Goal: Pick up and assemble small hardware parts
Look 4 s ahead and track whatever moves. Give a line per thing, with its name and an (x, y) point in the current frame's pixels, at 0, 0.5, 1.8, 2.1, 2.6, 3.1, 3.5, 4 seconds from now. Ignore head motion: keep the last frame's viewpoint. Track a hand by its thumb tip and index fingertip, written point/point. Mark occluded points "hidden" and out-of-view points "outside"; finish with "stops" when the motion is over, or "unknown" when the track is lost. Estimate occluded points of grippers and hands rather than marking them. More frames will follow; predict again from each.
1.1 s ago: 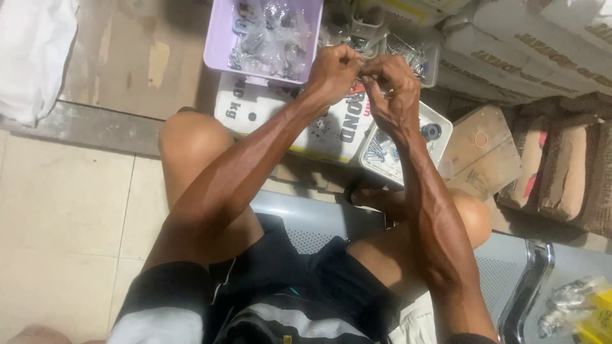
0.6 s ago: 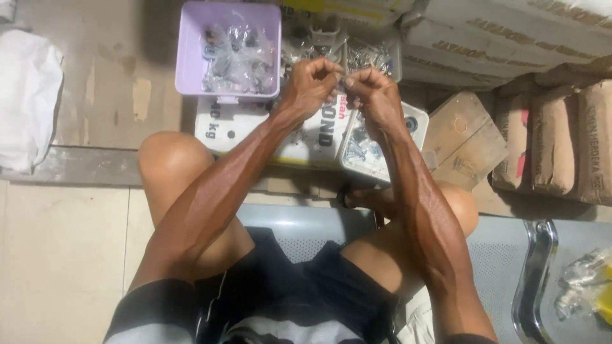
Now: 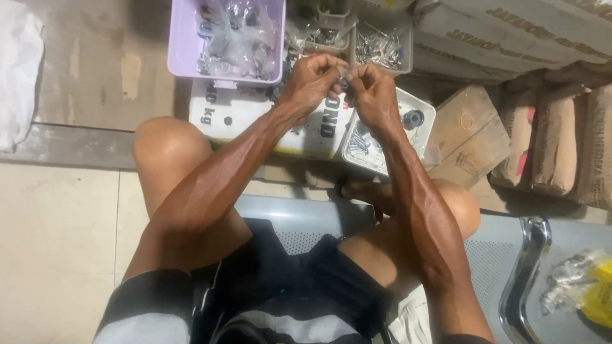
small clear plastic bag of hardware parts: (347, 75) (349, 76) (341, 77) (328, 87) (321, 78) (316, 79) (335, 75) (331, 74)
left hand: (346, 70)/(347, 67) (350, 76)/(347, 70) (344, 70)/(336, 73) (315, 83)/(322, 84) (317, 74)/(321, 71) (309, 73)/(314, 74) (332, 66)/(337, 73) (327, 70)/(335, 72)
right hand: (345, 72)/(349, 82) (349, 70)/(354, 75) (342, 72)/(343, 82) (338, 80)/(328, 78) (334, 99)/(325, 84) (337, 98)/(332, 99) (341, 74)/(340, 71) (327, 85)/(330, 76)

